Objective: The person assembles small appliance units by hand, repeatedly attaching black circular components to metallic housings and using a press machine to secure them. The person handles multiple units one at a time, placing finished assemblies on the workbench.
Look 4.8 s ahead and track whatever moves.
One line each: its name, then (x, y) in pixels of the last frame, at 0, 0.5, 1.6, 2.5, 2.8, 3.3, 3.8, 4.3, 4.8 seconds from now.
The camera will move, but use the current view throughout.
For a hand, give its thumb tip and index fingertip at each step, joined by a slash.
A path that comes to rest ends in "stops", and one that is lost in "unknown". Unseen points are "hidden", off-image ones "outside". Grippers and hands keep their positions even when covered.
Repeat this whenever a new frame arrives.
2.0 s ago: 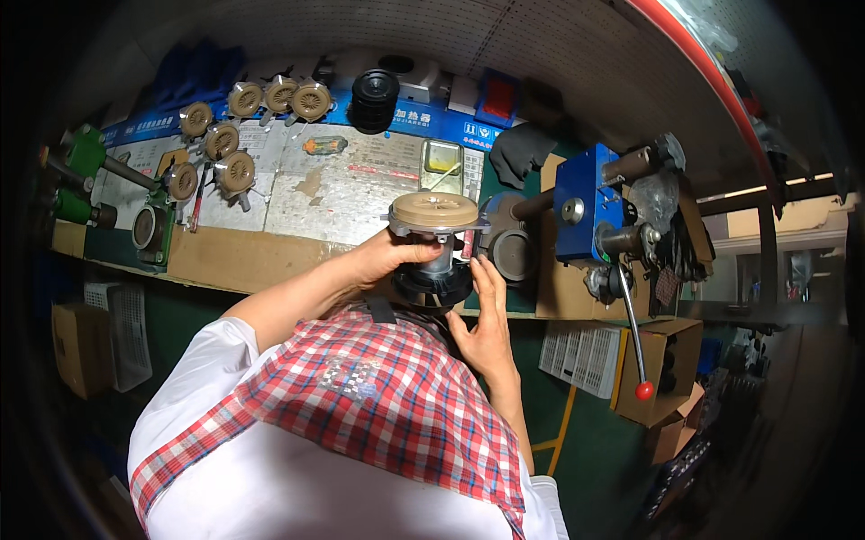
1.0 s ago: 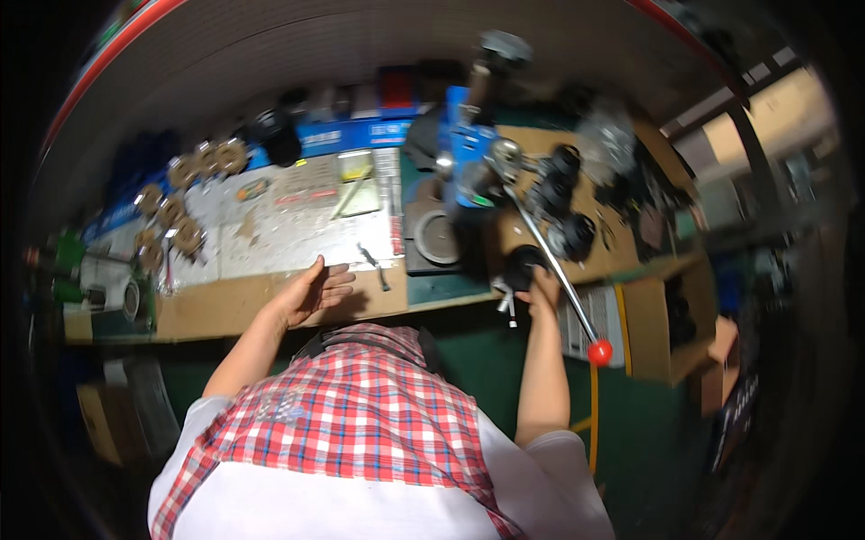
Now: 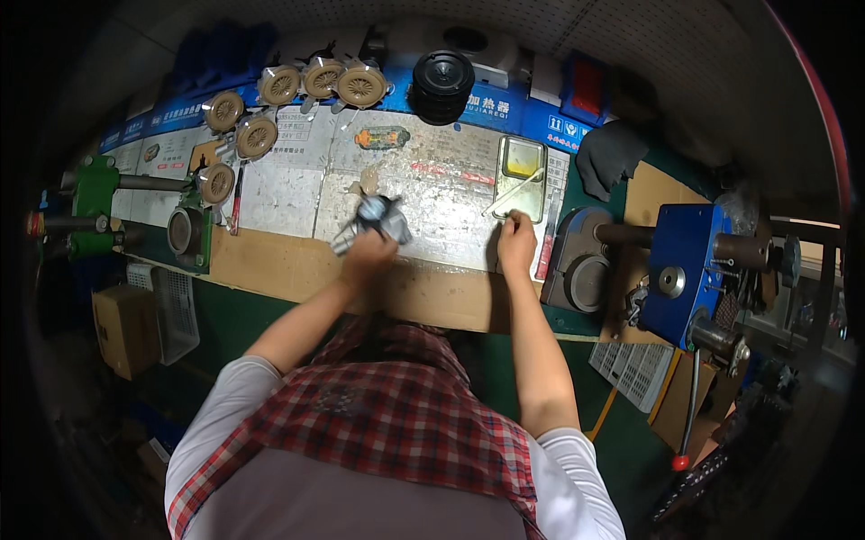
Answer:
metal housing with tan wheel: (373, 223) (414, 256) (415, 261) (389, 216) (342, 208) (366, 194) (499, 291) (562, 327) (580, 292)
black round fan impeller: (443, 73) (443, 73) (443, 73) (443, 73) (443, 73) (459, 97) (537, 320) (588, 297) (588, 271)
thin pale applicator brush: (514, 193) (532, 225) (458, 229) (528, 186) (520, 193) stops
left hand: (386, 254)/(386, 244) (380, 266)/(388, 229) (428, 268)/(417, 262) (389, 208)/(399, 211) (346, 210)/(345, 209) (373, 207)/(357, 170) (501, 285)/(512, 245) (560, 332)/(545, 309) (576, 278)/(589, 244)
right hand: (509, 217)/(513, 215) (529, 228)/(521, 229) (489, 237)/(490, 242) (526, 201)/(532, 204) (465, 118)/(485, 93) (506, 100)/(505, 69) (573, 296)/(561, 269) (613, 276)/(592, 275) (616, 265)/(619, 251)

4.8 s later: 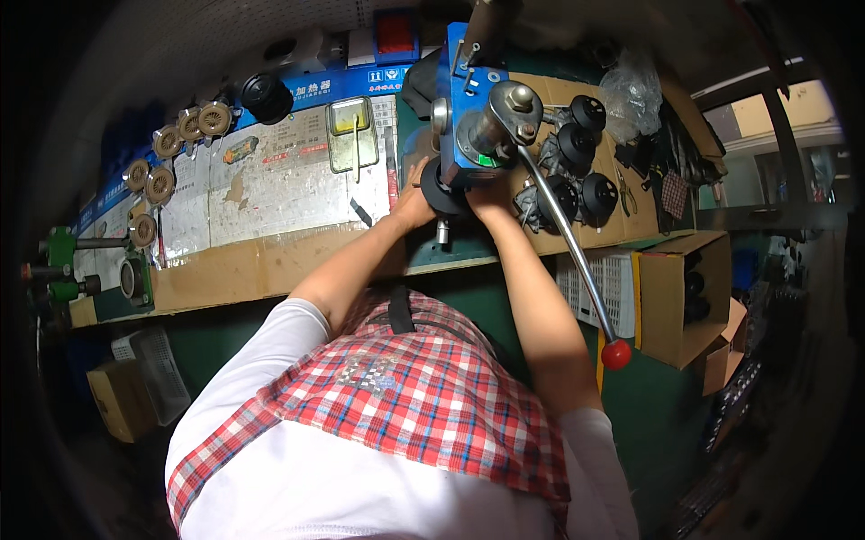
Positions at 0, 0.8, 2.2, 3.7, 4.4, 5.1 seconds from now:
metal housing with tan wheel: (443, 211) (441, 202) (448, 199) (355, 231) (268, 190) (285, 177)
black round fan impeller: (445, 186) (454, 174) (452, 171) (364, 213) (280, 264) (293, 238)
left hand: (448, 204)/(447, 164) (464, 195)/(452, 154) (442, 170)/(440, 172) (354, 216)/(342, 197) (236, 223)/(288, 198) (292, 201)/(302, 174)
right hand: (465, 166)/(471, 154) (616, 249)/(566, 249) (509, 226)/(514, 217) (437, 208)/(449, 197) (324, 247)/(283, 235) (290, 272)/(342, 183)

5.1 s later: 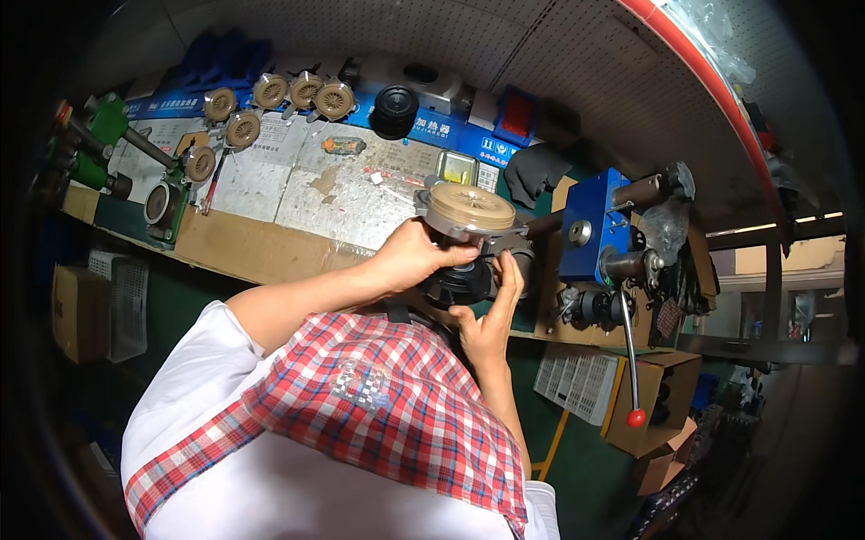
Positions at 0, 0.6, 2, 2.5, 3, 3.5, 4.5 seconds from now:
metal housing with tan wheel: (466, 227) (476, 222) (570, 347) (604, 319) hidden hidden hidden
black round fan impeller: (461, 282) (471, 283) (628, 362) (643, 327) hidden hidden hidden
metal housing with tan wheel: (334, 100) (334, 100) (334, 100) (334, 100) (334, 100) (337, 111) (331, 216)
thin pale applicator brush: (456, 201) (456, 201) (456, 201) (456, 201) (456, 201) (456, 201) (473, 181)
left hand: (478, 254)/(472, 229) (487, 251)/(480, 224) (424, 249)/(427, 259) (388, 238)/(395, 243) (280, 150)/(270, 140) (335, 127)/(341, 112) (328, 211)/(346, 193)
right hand: (449, 309)/(507, 255) (497, 302)/(522, 263) (605, 348)/(602, 353) (637, 331)/(629, 326) (499, 377)/(494, 377) (461, 251)/(459, 250) (483, 202)/(490, 191)

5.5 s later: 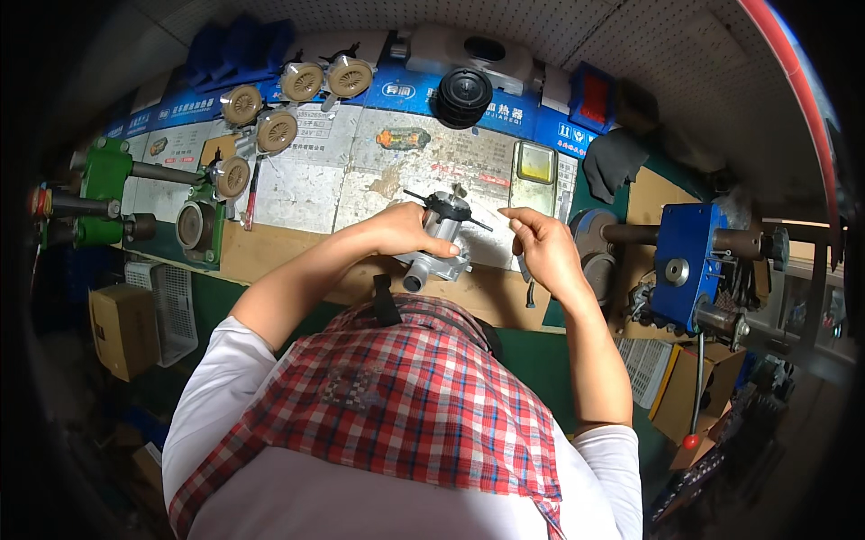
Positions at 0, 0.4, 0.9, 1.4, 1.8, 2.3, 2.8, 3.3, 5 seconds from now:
metal housing with tan wheel: (438, 240) (419, 227) (346, 222) (402, 197) (504, 258) (572, 322) (593, 292) (598, 285) (597, 294)
black round fan impeller: (465, 90) (465, 90) (463, 95) (503, 137) (531, 281) (594, 288) (600, 271) (609, 268) (601, 269)
thin pale applicator brush: (487, 207) (537, 176) (530, 197) stops
left hand: (448, 255)/(432, 246) (428, 237)/(423, 233) (352, 224)/(359, 232) (405, 204)/(397, 176) (510, 252)/(501, 207) (578, 328)/(558, 308) (596, 283)/(610, 255) (612, 298)/(617, 248) (608, 279)/(594, 253)
right hand: (514, 226)/(505, 215) (541, 185)/(543, 187) (462, 126)/(472, 98) (550, 125)/(526, 118) (569, 265)/(557, 243) (619, 275)/(608, 271) (623, 262)/(632, 248) (623, 259)/(627, 249) (616, 312)/(618, 310)

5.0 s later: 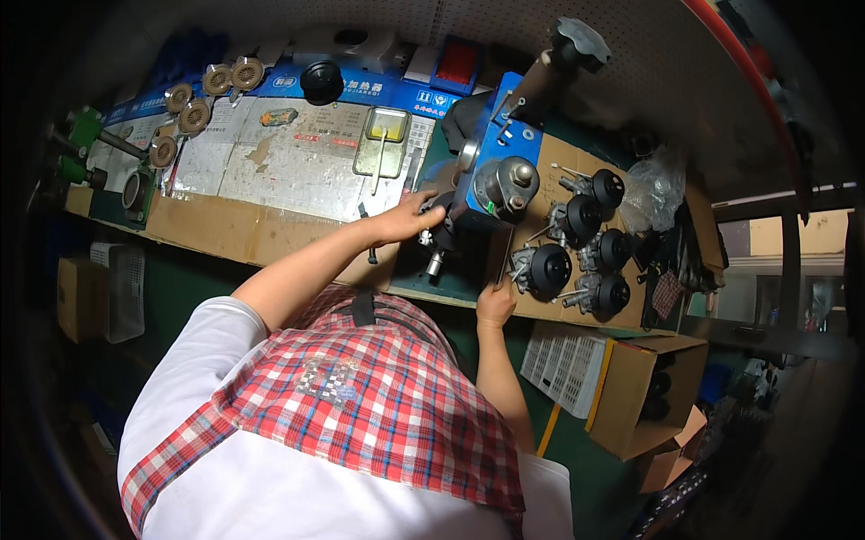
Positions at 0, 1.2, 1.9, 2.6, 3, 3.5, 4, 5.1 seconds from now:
metal housing with tan wheel: (438, 239) (359, 189) (345, 168) (351, 170) (346, 167) (345, 165) (346, 169) (347, 176)
black round fan impeller: (443, 212) (330, 193) (276, 215) (295, 211) (296, 207) (296, 211) (298, 218) (292, 217)
left hand: (444, 217)/(441, 200) (314, 204)/(313, 176) (260, 175)/(295, 163) (287, 170)/(305, 171) (283, 174)/(295, 153) (281, 179)/(294, 159) (274, 182)/(297, 158) (292, 185)/(302, 173)
right hand: (496, 279)/(499, 278) (325, 209)/(363, 190) (304, 221)/(287, 195) (276, 248)/(351, 182) (302, 222)/(367, 183) (299, 224)/(367, 180) (326, 219)/(372, 187) (321, 208)/(360, 181)

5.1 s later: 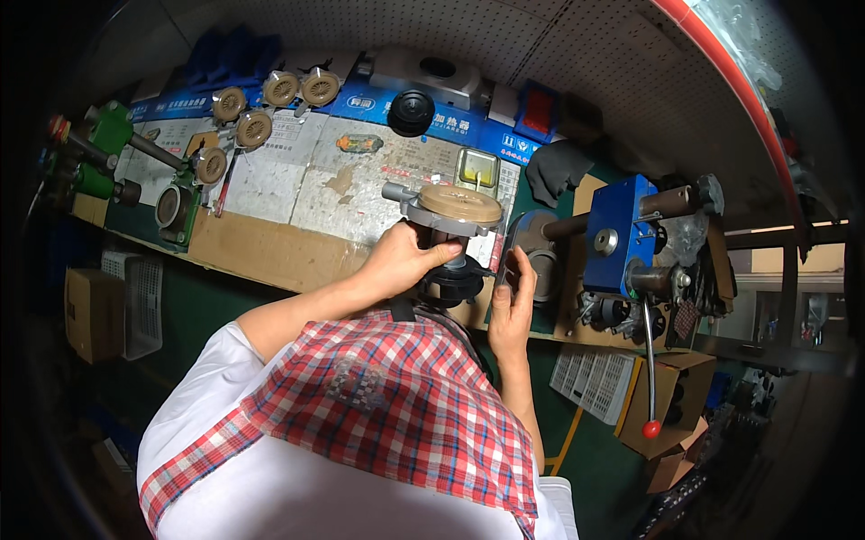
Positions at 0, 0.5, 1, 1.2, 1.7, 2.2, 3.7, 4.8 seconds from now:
metal housing with tan wheel: (453, 221) (456, 207) (447, 209) (438, 214) (380, 253) (363, 272) (372, 295) (380, 254)
black round fan impeller: (451, 281) (443, 259) (445, 266) (434, 262) hidden hidden hidden hidden
dark grey cloth: (557, 170) (557, 170) (557, 170) (557, 170) (557, 170) (559, 165) (377, 252) (437, 218)
left hand: (459, 251)/(453, 234) (457, 240)/(433, 208) (450, 250)/(426, 232) (425, 255)/(429, 226) (318, 269)/(326, 252) (235, 324)/(233, 316) (374, 201)/(370, 222) (332, 242)/(335, 220)
right hand: (500, 281)/(515, 250) (519, 227)/(479, 215) (512, 203)/(481, 200) (490, 204)/(469, 208) (400, 223)/(394, 223) (525, 179)/(539, 179) (417, 221)/(407, 240) (480, 209)/(481, 214)

